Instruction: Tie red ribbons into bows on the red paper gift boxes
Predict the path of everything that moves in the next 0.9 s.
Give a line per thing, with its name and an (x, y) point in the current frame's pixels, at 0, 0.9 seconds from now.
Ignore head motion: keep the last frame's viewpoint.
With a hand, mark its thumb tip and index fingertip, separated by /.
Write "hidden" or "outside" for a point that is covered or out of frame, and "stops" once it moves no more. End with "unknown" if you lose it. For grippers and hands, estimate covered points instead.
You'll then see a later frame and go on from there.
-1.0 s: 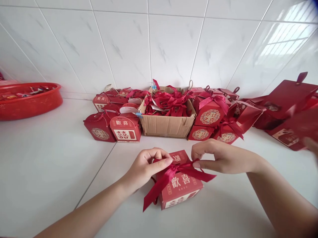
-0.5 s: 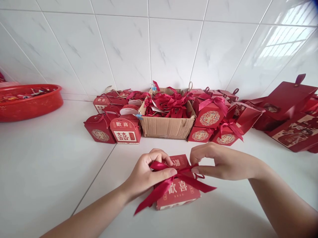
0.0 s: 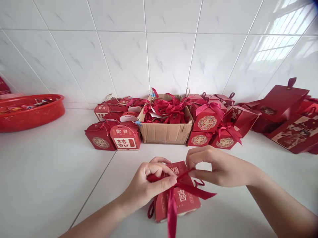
left hand: (175, 179)/(149, 179) (172, 171)/(164, 171)
right hand: (192, 176)/(195, 180) (193, 182)/(180, 159)

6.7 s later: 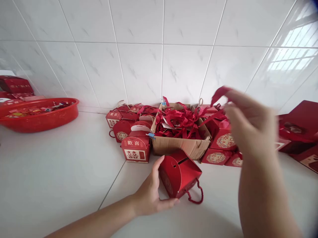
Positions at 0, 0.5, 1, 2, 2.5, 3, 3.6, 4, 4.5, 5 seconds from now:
red gift box with rope handle: (179, 174) (180, 196) stops
long red satin ribbon: (220, 95) (219, 119) (218, 160) (222, 132) (232, 173) (204, 138) (176, 142) (164, 153) (184, 129) (187, 154)
left hand: (176, 203)/(162, 158) (199, 89)/(208, 104) (239, 143)/(238, 167) (155, 120)/(125, 166) (240, 152)/(251, 168) (173, 100)/(179, 138) (115, 82)/(111, 87) (87, 80)/(77, 84) unknown

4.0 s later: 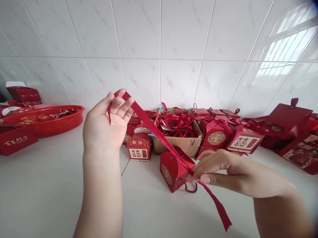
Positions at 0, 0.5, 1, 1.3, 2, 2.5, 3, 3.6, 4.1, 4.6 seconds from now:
long red satin ribbon: (164, 140) (176, 124) (178, 139) (173, 135) (172, 135) (165, 127) (165, 115) (165, 122) (170, 128) (169, 132)
left hand: (113, 95)/(111, 99) (161, 109)/(164, 123) (158, 103)/(167, 116) (143, 97)/(150, 100) (141, 96)/(148, 96) (119, 98)/(115, 93) (117, 96)/(116, 89) (120, 98)/(120, 93) (125, 100)/(122, 93) (122, 100)/(122, 86)
right hand: (203, 184)/(194, 191) (188, 158)/(179, 147) (182, 165)/(183, 166) (183, 157)/(181, 163) (184, 166)/(194, 165) (185, 149)/(190, 158) (199, 131)/(196, 145) (192, 139)/(196, 142) (197, 155)/(196, 150) (196, 168)/(191, 161)

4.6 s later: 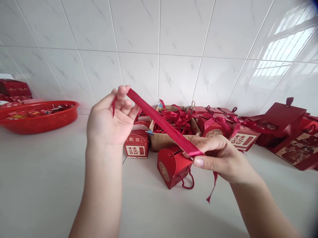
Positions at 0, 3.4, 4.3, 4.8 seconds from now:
red gift box with rope handle: (174, 167) (180, 168) (175, 176) (176, 176)
long red satin ribbon: (166, 127) (228, 170) (221, 182) (218, 178)
left hand: (117, 93)/(117, 78) (180, 160)/(174, 158) (179, 170)/(180, 163) unknown
right hand: (194, 164)/(190, 156) (211, 139)/(220, 154) (204, 160)/(213, 171) (197, 159)/(207, 171)

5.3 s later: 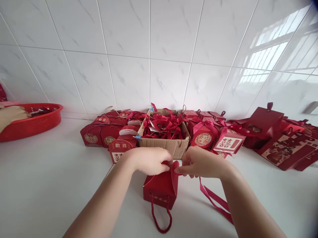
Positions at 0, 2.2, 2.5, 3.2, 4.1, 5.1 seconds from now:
red gift box with rope handle: (161, 187) (165, 184) (165, 185) (165, 191) hidden (170, 186)
long red satin ribbon: (204, 189) (194, 170) (191, 176) (184, 189) (146, 154) (171, 166)
left hand: (168, 169)/(170, 171) (159, 163)/(158, 160) (157, 160)/(158, 158) (152, 164)/(153, 168) (136, 110)/(133, 114) (158, 168)/(139, 171)
right hand: (178, 172)/(191, 178) (208, 128)/(204, 141) unknown

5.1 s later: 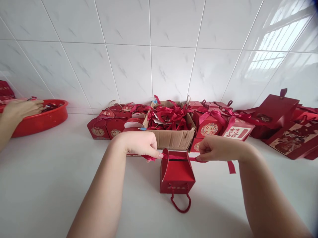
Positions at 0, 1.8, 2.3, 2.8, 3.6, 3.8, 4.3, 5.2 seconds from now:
right hand: (197, 160)/(214, 153) (189, 159)/(198, 161) (196, 152)/(213, 153) (207, 147)/(228, 148) (214, 121)/(207, 134) (215, 119)/(216, 134) (228, 103)/(201, 126) (220, 116)/(202, 113)

